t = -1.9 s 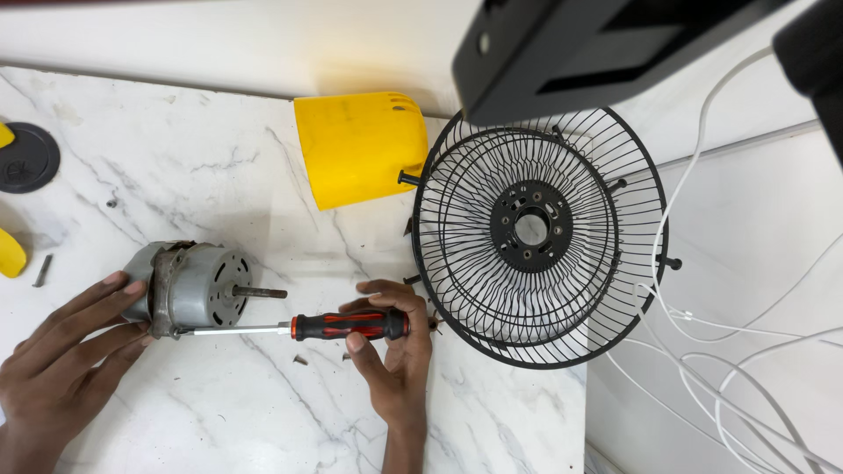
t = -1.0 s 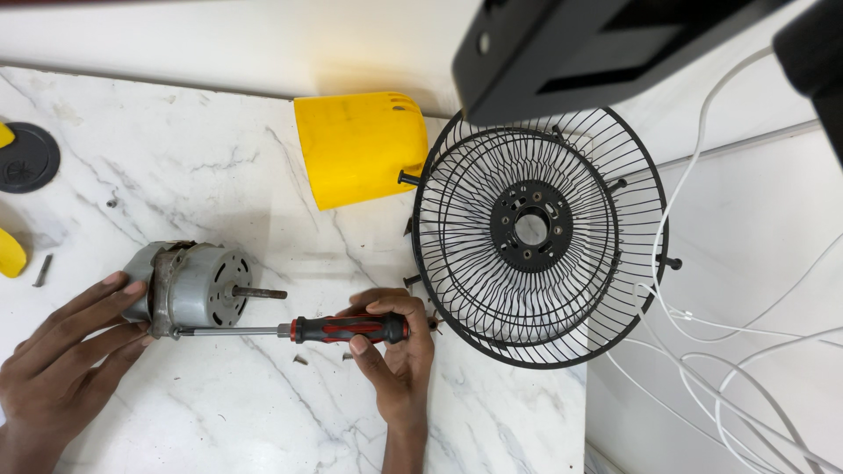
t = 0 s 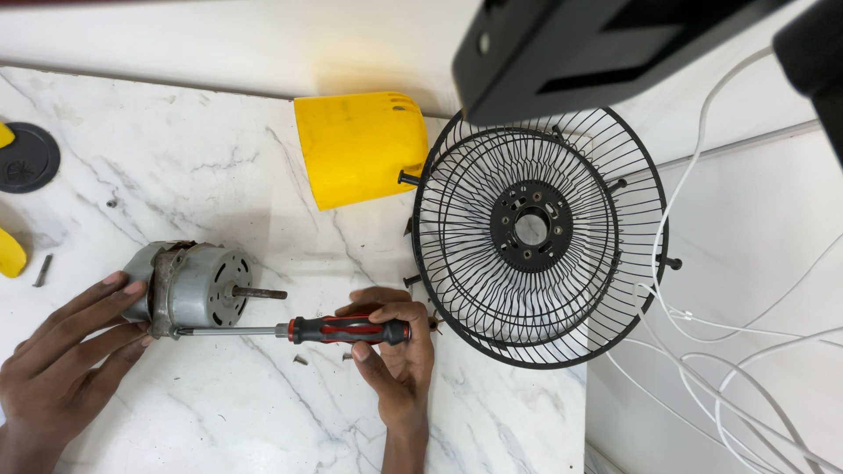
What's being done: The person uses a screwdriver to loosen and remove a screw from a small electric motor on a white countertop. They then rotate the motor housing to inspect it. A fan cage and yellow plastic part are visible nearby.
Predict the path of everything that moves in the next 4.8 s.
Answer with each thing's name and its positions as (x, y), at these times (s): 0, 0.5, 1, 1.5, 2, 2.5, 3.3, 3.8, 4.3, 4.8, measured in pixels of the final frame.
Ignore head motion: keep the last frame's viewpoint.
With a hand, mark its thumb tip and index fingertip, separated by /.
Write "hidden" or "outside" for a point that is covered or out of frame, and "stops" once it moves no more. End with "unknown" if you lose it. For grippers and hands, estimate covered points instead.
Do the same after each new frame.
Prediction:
right hand: (355, 347)/(375, 318) (355, 328)/(368, 319) (360, 335)/(373, 319) (365, 310)/(374, 300) (363, 317)/(371, 314) (352, 362)/(369, 350) (354, 327)/(368, 308) (347, 335)/(366, 312) (350, 339)/(369, 313) (351, 346)/(374, 321)

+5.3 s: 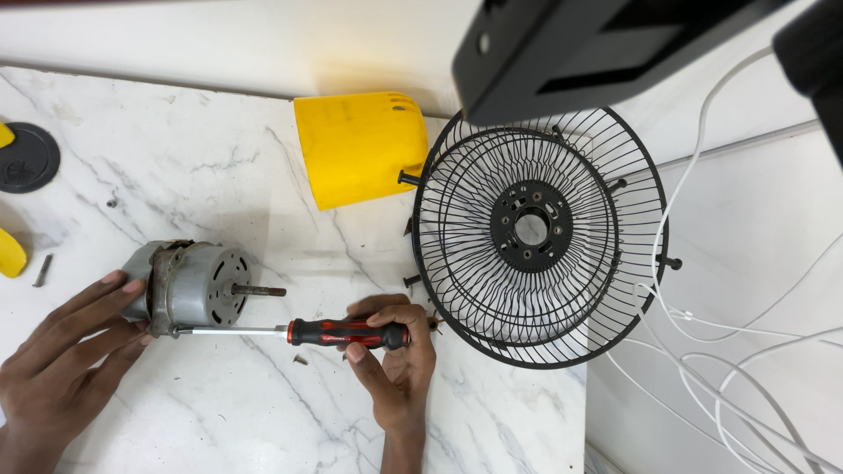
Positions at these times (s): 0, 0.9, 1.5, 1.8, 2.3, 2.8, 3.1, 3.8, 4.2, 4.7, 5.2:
right hand: (351, 345)/(372, 325) (353, 341)/(374, 317) (354, 339)/(371, 317) (356, 323)/(376, 306) (349, 339)/(379, 309) (357, 341)/(379, 315) (381, 336)/(384, 307) (357, 346)/(372, 325) (352, 349)/(373, 323) (346, 367)/(373, 344) (354, 344)/(374, 325)

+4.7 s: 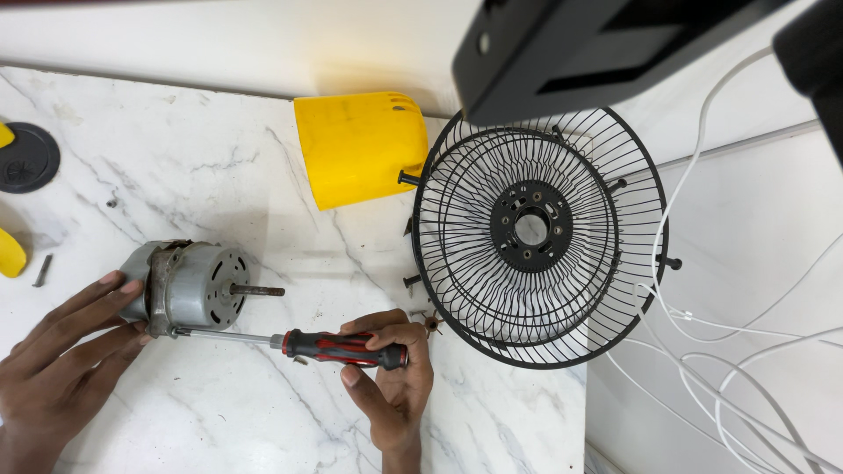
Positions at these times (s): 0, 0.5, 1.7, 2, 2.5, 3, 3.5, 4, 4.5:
right hand: (347, 368)/(374, 344) (354, 344)/(375, 325) (342, 383)/(369, 388) (346, 332)/(361, 330) (347, 336)/(362, 324) (355, 358)/(368, 338) (356, 347)/(374, 318) (345, 344)/(373, 312) (342, 337)/(370, 310)

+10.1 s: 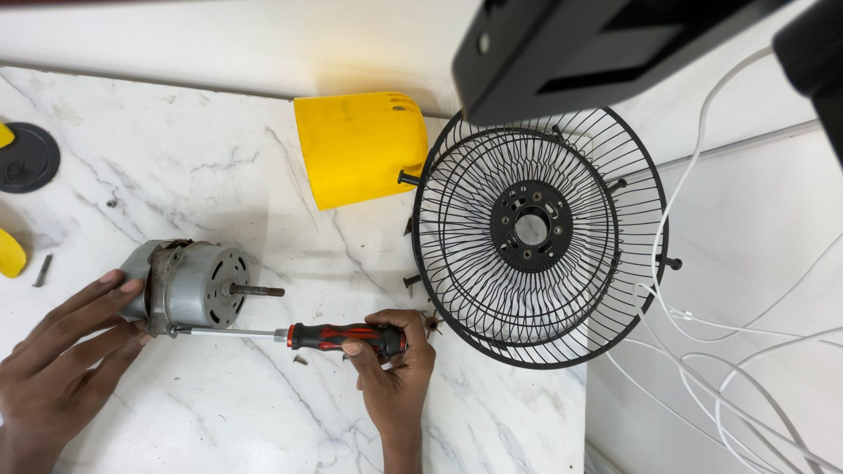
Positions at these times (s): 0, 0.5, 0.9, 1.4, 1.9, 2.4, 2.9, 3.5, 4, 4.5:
right hand: (347, 332)/(370, 320) (379, 325)/(376, 315) (346, 348)/(368, 328) (368, 332)/(375, 315) (373, 318)/(371, 317) (380, 321)/(375, 314) (369, 348)/(370, 334) (376, 328)/(369, 318) (370, 313)/(372, 317) (365, 322)/(366, 324)

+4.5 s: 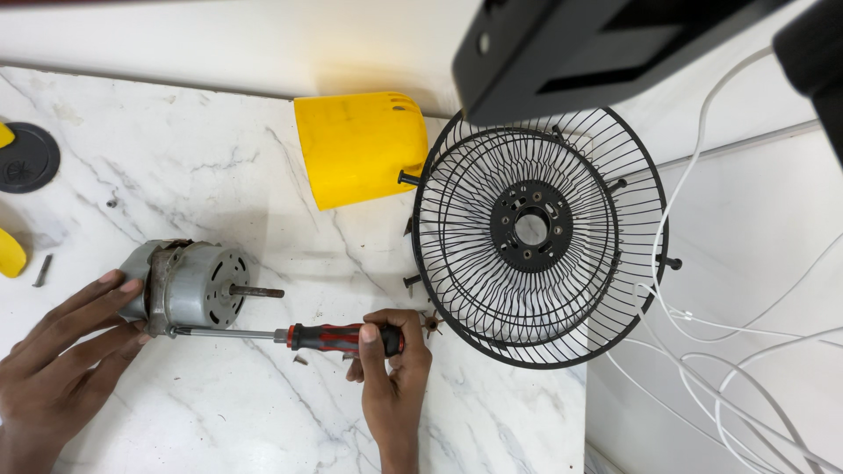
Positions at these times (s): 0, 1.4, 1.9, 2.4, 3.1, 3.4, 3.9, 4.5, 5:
right hand: (365, 321)/(366, 324) (362, 356)/(371, 339) (360, 354)/(368, 336) (353, 369)/(371, 344) (349, 331)/(366, 315) (348, 345)/(367, 316) (348, 336)/(368, 316) (349, 355)/(366, 332) (348, 331)/(366, 318)

